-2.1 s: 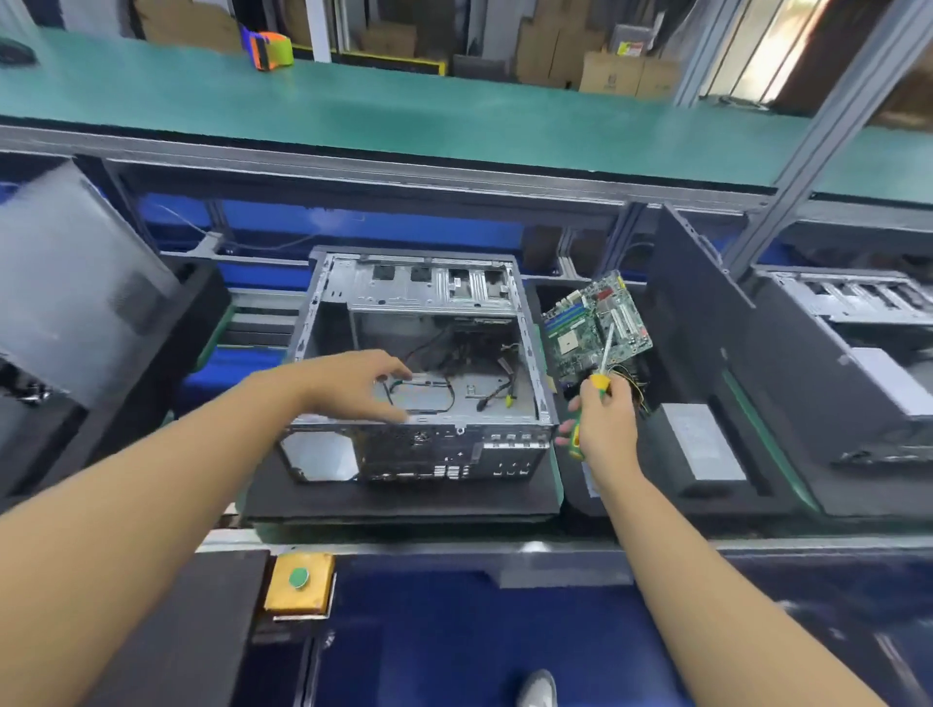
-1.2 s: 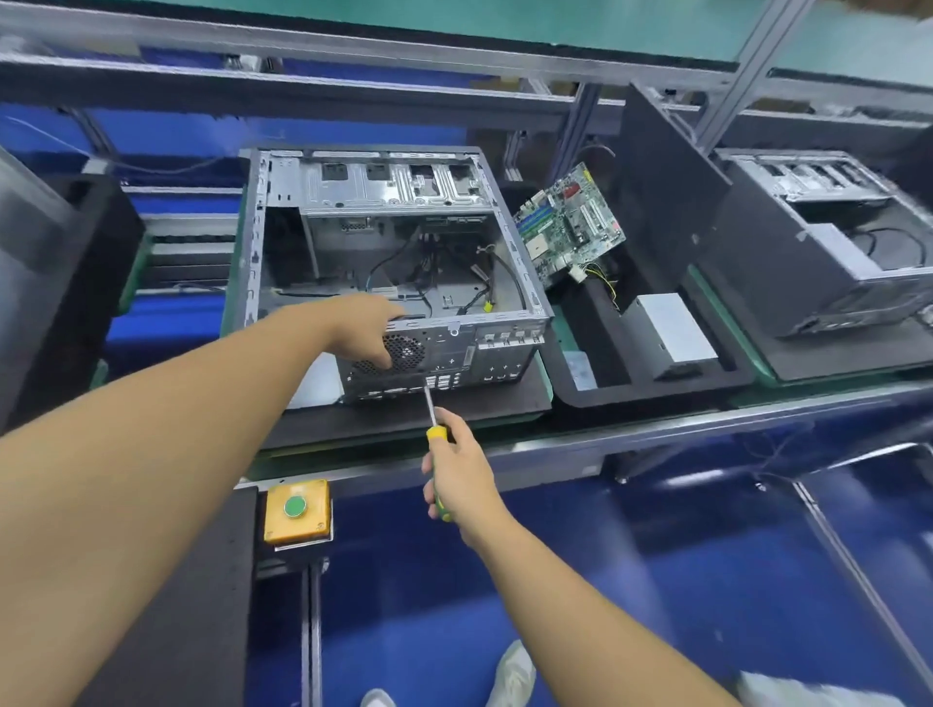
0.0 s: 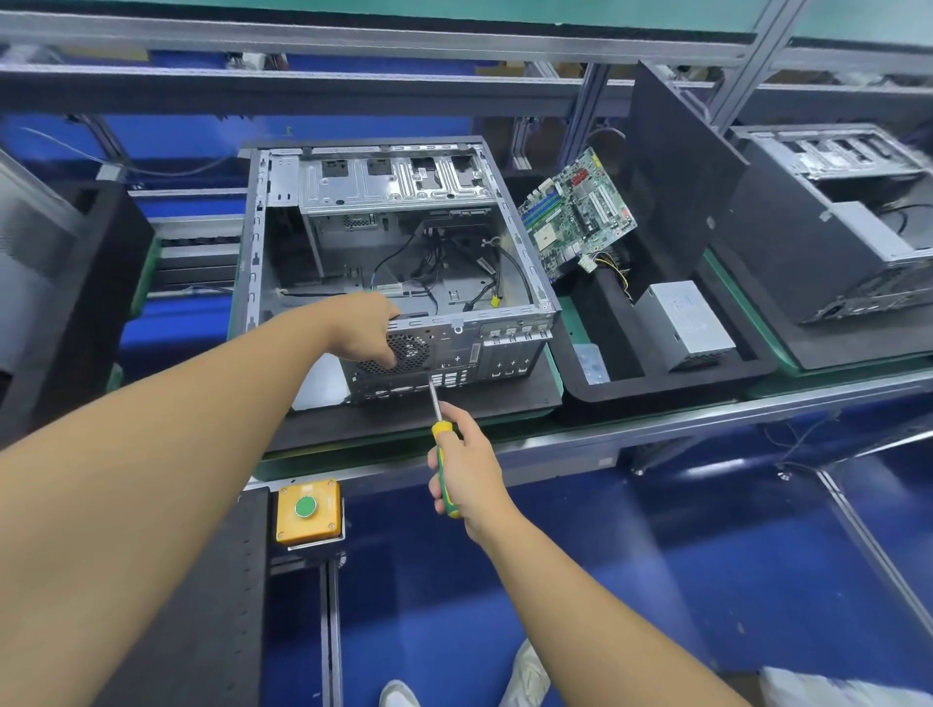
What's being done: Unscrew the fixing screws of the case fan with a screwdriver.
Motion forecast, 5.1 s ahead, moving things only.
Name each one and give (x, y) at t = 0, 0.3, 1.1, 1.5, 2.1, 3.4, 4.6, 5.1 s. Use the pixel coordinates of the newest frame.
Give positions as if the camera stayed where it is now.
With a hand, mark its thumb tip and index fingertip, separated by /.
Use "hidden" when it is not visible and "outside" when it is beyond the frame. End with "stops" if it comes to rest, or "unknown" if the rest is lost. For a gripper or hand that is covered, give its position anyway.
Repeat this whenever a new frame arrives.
right hand: (444, 428)/(433, 402) (445, 433)/(429, 424) (440, 430)/(451, 444) (429, 435)/(443, 454) (427, 432)/(418, 452) (442, 427)/(420, 433) (440, 425)/(412, 430) (442, 431)/(428, 453)

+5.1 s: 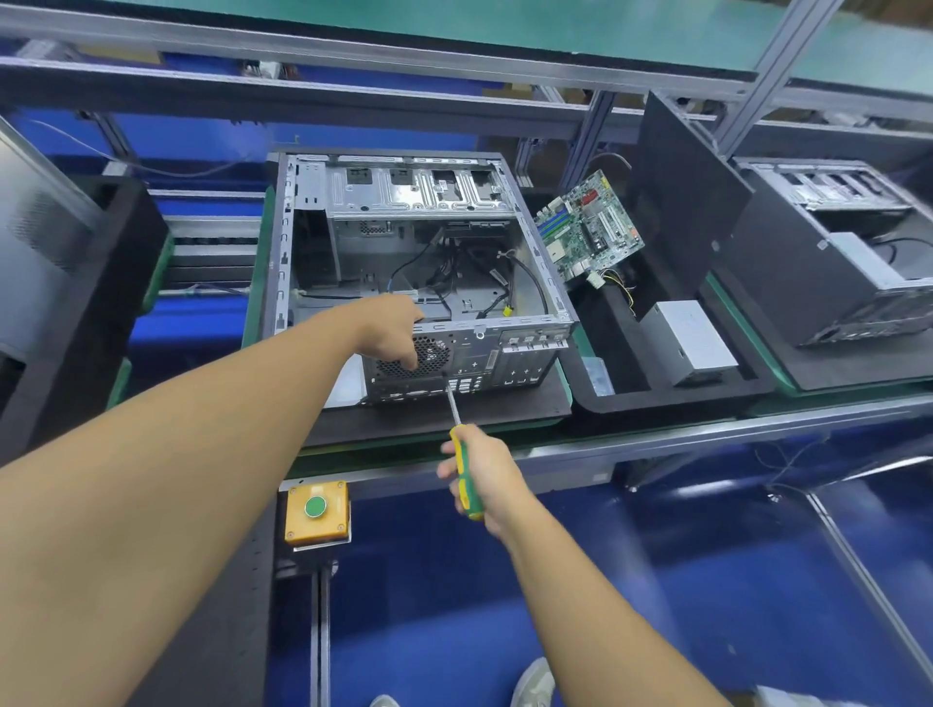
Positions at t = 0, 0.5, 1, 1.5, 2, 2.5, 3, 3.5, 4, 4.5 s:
left hand: (414, 360)/(403, 339) (415, 362)/(401, 341) (415, 362)/(402, 341) (418, 362)/(405, 339) (417, 361)/(403, 339) (416, 359)/(413, 328) (421, 402)/(424, 397) (456, 367)/(452, 292) (411, 360)/(447, 320) (411, 357)/(444, 319)
right hand: (458, 434)/(443, 456) (457, 443)/(470, 459) (464, 447)/(466, 460) (460, 440)/(446, 447) (451, 437)/(440, 456) (451, 443)/(445, 454) (448, 438)/(459, 442) (447, 443)/(455, 443) (450, 447)/(461, 452) (461, 431)/(450, 453)

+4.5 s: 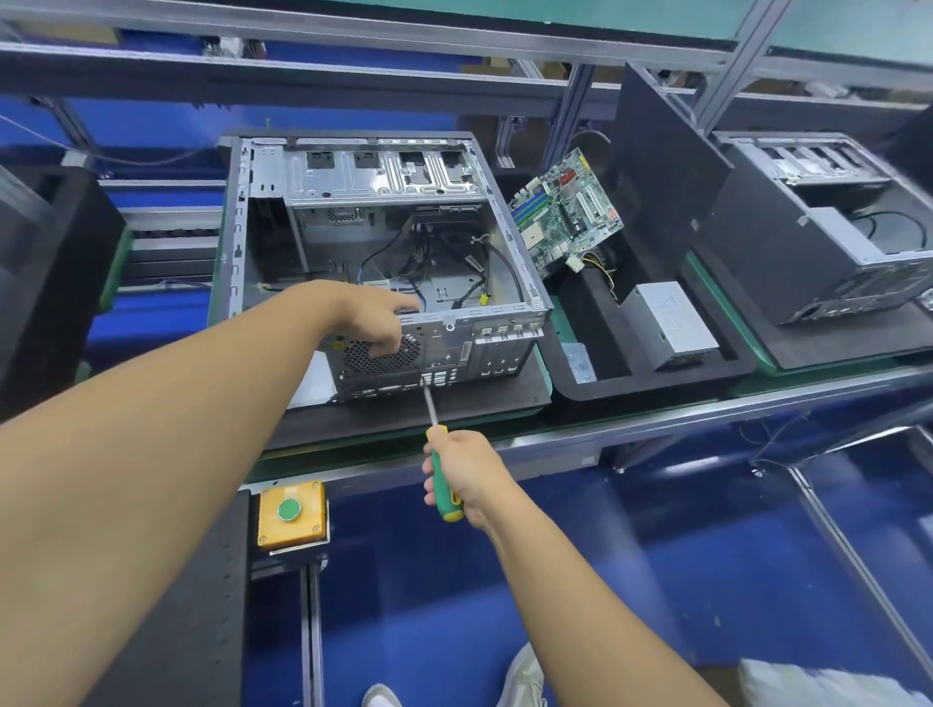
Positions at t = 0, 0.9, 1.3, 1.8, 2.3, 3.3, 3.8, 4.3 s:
green and yellow screwdriver: (437, 442) (502, 426) (484, 395) (482, 395) (626, 378) (636, 311) (639, 326) (636, 285)
left hand: (380, 352)/(416, 310) (385, 348)/(432, 308) (410, 404)/(423, 392) (427, 458)/(434, 441) (557, 394)/(567, 391) (593, 319)/(594, 327) (571, 322)/(590, 319) (576, 282)/(607, 263)
right hand: (436, 426)/(424, 450) (492, 427)/(505, 436) (490, 394)/(491, 399) (480, 411)/(493, 403) (612, 383)/(611, 373) (619, 314)/(620, 317) (629, 336)/(615, 332) (624, 291)/(607, 284)

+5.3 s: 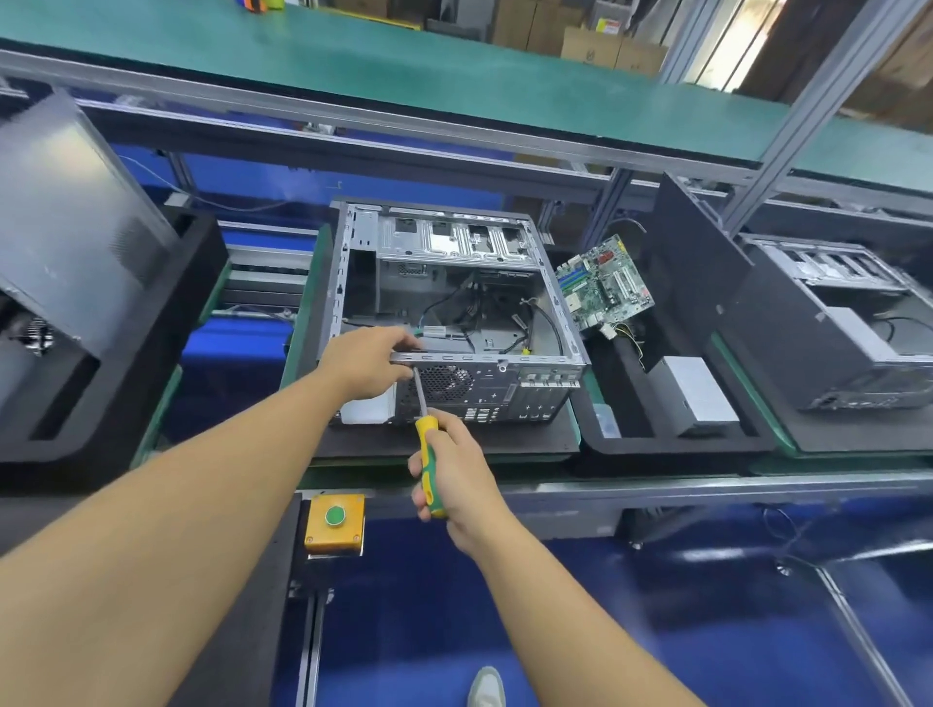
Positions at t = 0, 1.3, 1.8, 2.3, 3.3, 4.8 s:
right hand: (428, 430)/(415, 411) (407, 420)/(385, 450) (402, 431)/(405, 444) (421, 442)/(435, 449) (430, 419)/(409, 449) (408, 444)/(412, 444)

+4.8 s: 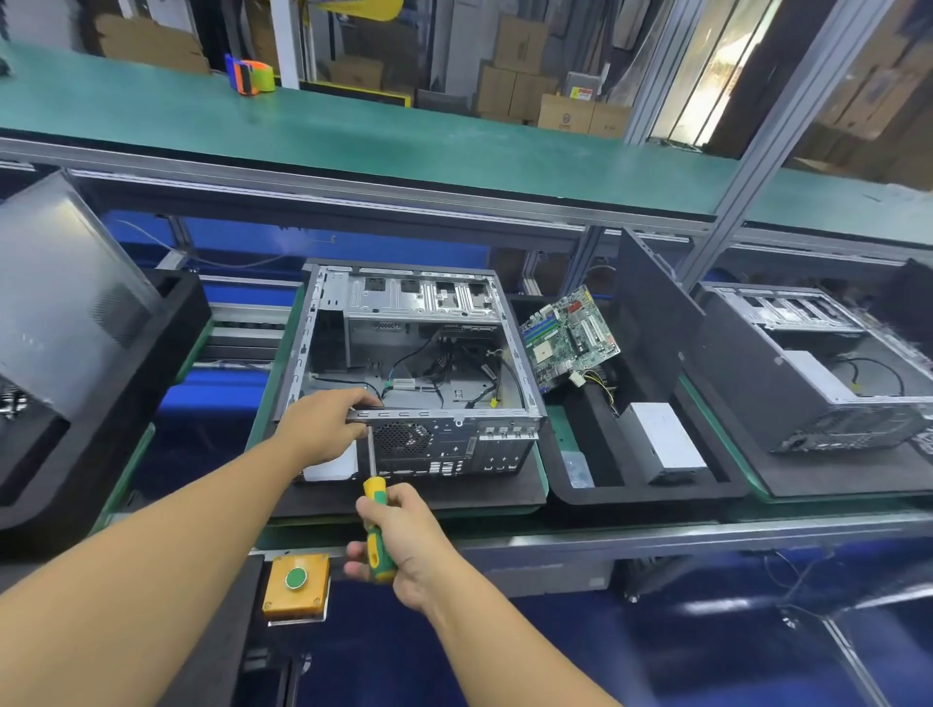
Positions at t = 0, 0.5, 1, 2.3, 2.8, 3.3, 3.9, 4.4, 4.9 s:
green and yellow screwdriver: (376, 493) (384, 490) (382, 487) (380, 491) (380, 492) (382, 494) (379, 494) (390, 502) (418, 494)
left hand: (368, 426)/(378, 403) (368, 426)/(378, 402) (367, 427)/(377, 403) (366, 427)/(378, 404) (368, 426)/(378, 403) (366, 428)/(380, 404) (366, 433)/(362, 416) (369, 431)/(372, 407) (370, 450)/(391, 415)
right hand: (357, 504)/(363, 504) (366, 500)/(370, 507) (369, 490)/(365, 504) (366, 492)/(367, 507) (355, 501)/(368, 509) (359, 504)/(369, 505) (357, 502)/(374, 494) (372, 512)/(384, 503) (401, 508)/(411, 495)

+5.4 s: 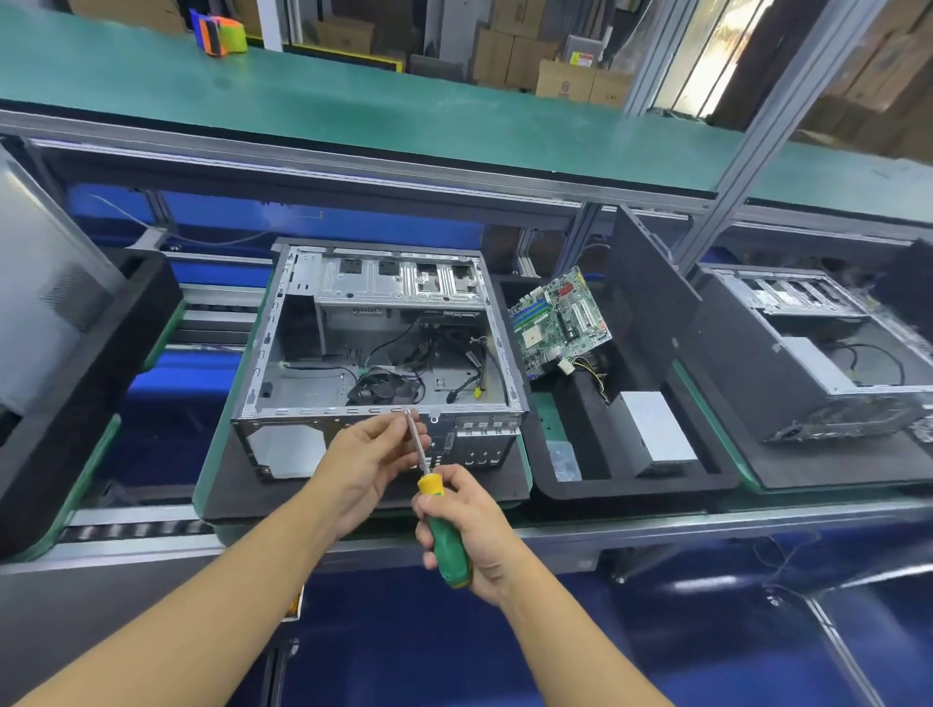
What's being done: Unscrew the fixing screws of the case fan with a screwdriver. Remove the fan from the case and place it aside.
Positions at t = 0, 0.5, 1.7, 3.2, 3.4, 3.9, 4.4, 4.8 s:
green and yellow screwdriver: (433, 490) (564, 461) (558, 419) (448, 361) (443, 362) (495, 275) (670, 251) (664, 313)
black case fan: (383, 389) (383, 389) (383, 389) (385, 399) (390, 401) (455, 296) (616, 269) (622, 329)
left hand: (404, 423)/(419, 421) (531, 426)/(537, 431) (542, 429)/(544, 431) (385, 398)/(354, 387) (381, 401)/(355, 392) (436, 295)/(447, 270) (601, 273)/(609, 248) (598, 337)/(594, 324)
right hand: (414, 505)/(423, 487) (546, 470)/(554, 459) (547, 426)/(557, 423) (438, 361)/(434, 367) (432, 365)/(430, 369) (466, 284)/(470, 270) (633, 257)/(643, 244) (641, 325)/(650, 312)

